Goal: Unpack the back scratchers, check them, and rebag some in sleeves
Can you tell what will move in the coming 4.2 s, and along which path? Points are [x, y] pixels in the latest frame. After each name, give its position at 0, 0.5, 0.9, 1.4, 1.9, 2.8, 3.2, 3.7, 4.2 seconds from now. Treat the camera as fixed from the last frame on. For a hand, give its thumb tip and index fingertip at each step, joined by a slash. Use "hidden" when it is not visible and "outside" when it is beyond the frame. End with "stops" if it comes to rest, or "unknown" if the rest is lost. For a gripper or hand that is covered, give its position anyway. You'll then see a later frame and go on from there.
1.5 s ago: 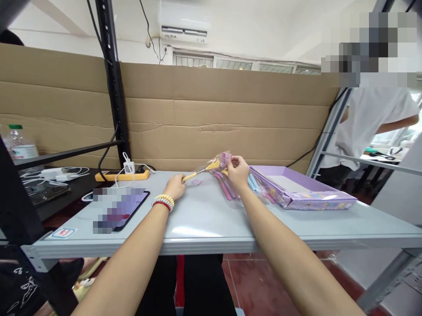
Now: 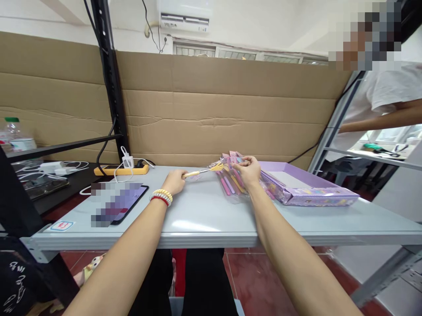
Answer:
yellow telescopic back scratcher: [202, 171] [203, 171] [204, 171] [206, 167] [199, 162] [205, 176] [209, 180] stops
clear plastic sleeve: [207, 169] [207, 170] [208, 169] [210, 165] [198, 156] [204, 173] [208, 179] [210, 179] [211, 181]
pink label card: [235, 159] [230, 164] [231, 162] [231, 149] [194, 129] [203, 161] [206, 167] stops
left hand: [182, 178]/[189, 175] [182, 179]/[189, 177] [183, 179]/[190, 178] [190, 181]/[194, 182] [206, 181]/[204, 179] [206, 182]/[206, 188] [198, 181]/[200, 182] [205, 189]/[201, 180] [198, 188]/[185, 184]
right hand: [230, 164]/[242, 160] [228, 163]/[230, 165] [236, 157]/[229, 160] [236, 156]/[236, 160] [197, 190]/[199, 183] [199, 190]/[212, 192] [206, 190]/[212, 191] [209, 185]/[216, 184] [213, 176]/[217, 181]

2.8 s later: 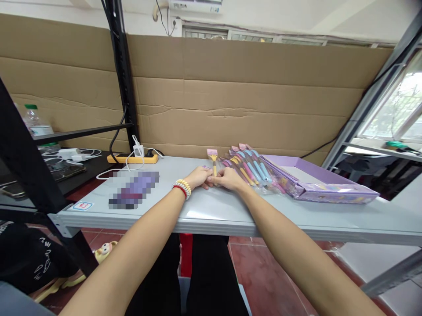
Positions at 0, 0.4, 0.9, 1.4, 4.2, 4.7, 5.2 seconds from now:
clear plastic sleeve: [214, 164] [217, 170] [218, 170] stops
left hand: [215, 172]/[215, 179] [206, 171]/[209, 173] [213, 180]/[209, 171] [207, 178]/[194, 174] unknown
right hand: [208, 180]/[221, 183] [215, 181]/[219, 182] [217, 176]/[224, 175] [222, 167]/[226, 173] unknown

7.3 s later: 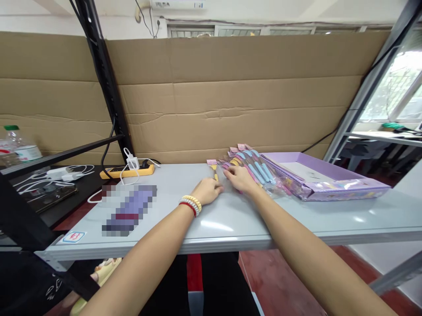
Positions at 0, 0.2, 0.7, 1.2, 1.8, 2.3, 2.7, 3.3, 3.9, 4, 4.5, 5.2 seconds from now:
yellow telescopic back scratcher: [216, 176] [212, 171] [220, 166] [187, 165] [194, 166] [197, 168] [202, 171] [230, 160] [221, 167] [222, 166] [223, 197] [247, 212]
clear plastic sleeve: [216, 175] [213, 171] [218, 164] [183, 163] [187, 163] [187, 165] [187, 163] [183, 163] [214, 198] [214, 197] [214, 189] [214, 189]
pink label card: [212, 162] [213, 163] [203, 129] [156, 146] [158, 150] [154, 154] [157, 152] hidden hidden hidden [212, 168] [212, 168]
left hand: [223, 188]/[222, 194] [214, 174]/[216, 179] [217, 167]/[216, 170] [198, 162]/[195, 168] [200, 161]/[198, 166] [195, 159]/[194, 164] [195, 160]/[192, 161] [179, 163]/[174, 160] [217, 167]/[216, 172] [220, 168]/[219, 175] [215, 204]/[203, 207] [147, 236]/[141, 236]
right hand: [225, 172]/[227, 179] [221, 168]/[222, 178] [218, 177]/[218, 178] [221, 176]/[220, 175] [217, 179]/[216, 176] [217, 176]/[219, 179] [218, 186]/[216, 182] [249, 166]/[257, 172] [217, 183]/[223, 184] [214, 187]/[220, 187] [251, 175]/[250, 184] [355, 179]/[358, 183]

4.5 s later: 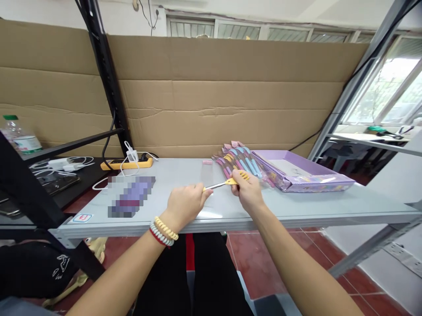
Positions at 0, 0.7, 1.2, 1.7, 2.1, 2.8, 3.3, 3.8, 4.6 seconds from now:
yellow telescopic back scratcher: [214, 186] [236, 200] [206, 224] [243, 210] [211, 218] [183, 154] [184, 178] [189, 190] [191, 192]
clear plastic sleeve: [207, 173] [207, 173] [207, 173] [207, 173] [207, 173] [207, 173] [213, 185] [212, 193] [214, 203]
left hand: [208, 191]/[197, 195] [149, 216]/[143, 217] [202, 223]/[198, 225] [144, 222]/[145, 220] [181, 224]/[181, 227] [191, 151]/[195, 156] [191, 170]/[189, 176] [194, 179]/[194, 175] [189, 171]/[191, 170]
right hand: [238, 167]/[238, 175] [322, 172]/[324, 176] [220, 202]/[214, 218] [336, 178]/[331, 194] [262, 187]/[250, 201] [204, 161]/[204, 160] [201, 176]/[206, 174] [208, 172]/[208, 167] [211, 173]/[207, 171]

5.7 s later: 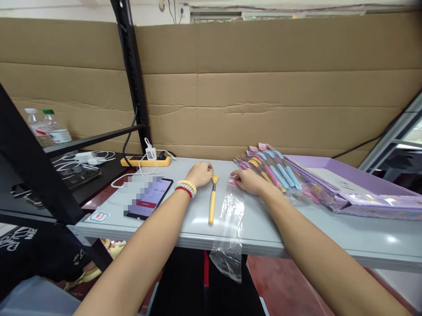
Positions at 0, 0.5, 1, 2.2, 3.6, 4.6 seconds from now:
yellow telescopic back scratcher: [213, 199] [213, 199] [213, 199] [213, 199] [213, 199] [205, 190]
clear plastic sleeve: [229, 228] [239, 246] [200, 236] [199, 225] [225, 197] [241, 172]
pink label card: [233, 182] [228, 174] [230, 171] [264, 152] [223, 186] [223, 186]
left hand: [210, 170]/[212, 172] [235, 180]/[228, 183] [231, 175]/[229, 168] [225, 169]/[224, 161] [203, 157]/[199, 155] [209, 179]/[206, 180]
right hand: [238, 181]/[230, 177] [233, 171]/[229, 161] [232, 164]/[234, 162] [265, 151]/[266, 156] [227, 169]/[228, 179] [239, 166]/[240, 170]

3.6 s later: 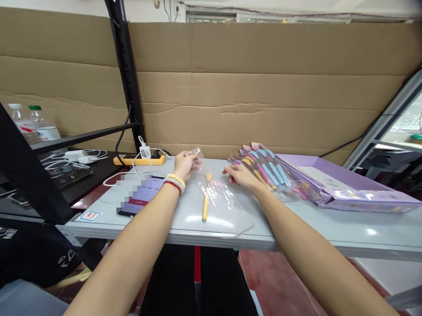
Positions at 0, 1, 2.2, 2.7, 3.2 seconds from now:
yellow telescopic back scratcher: [206, 197] [200, 189] [183, 170] [186, 165] [186, 170]
clear plastic sleeve: [219, 195] [235, 171] [299, 156] [316, 167] [337, 180]
left hand: [198, 156]/[194, 154] [204, 178]/[201, 178] [188, 170]/[184, 173] [189, 162]/[188, 167] [188, 173]/[187, 171]
right hand: [221, 168]/[222, 177] [233, 165]/[234, 169] [293, 145]/[293, 149] unknown

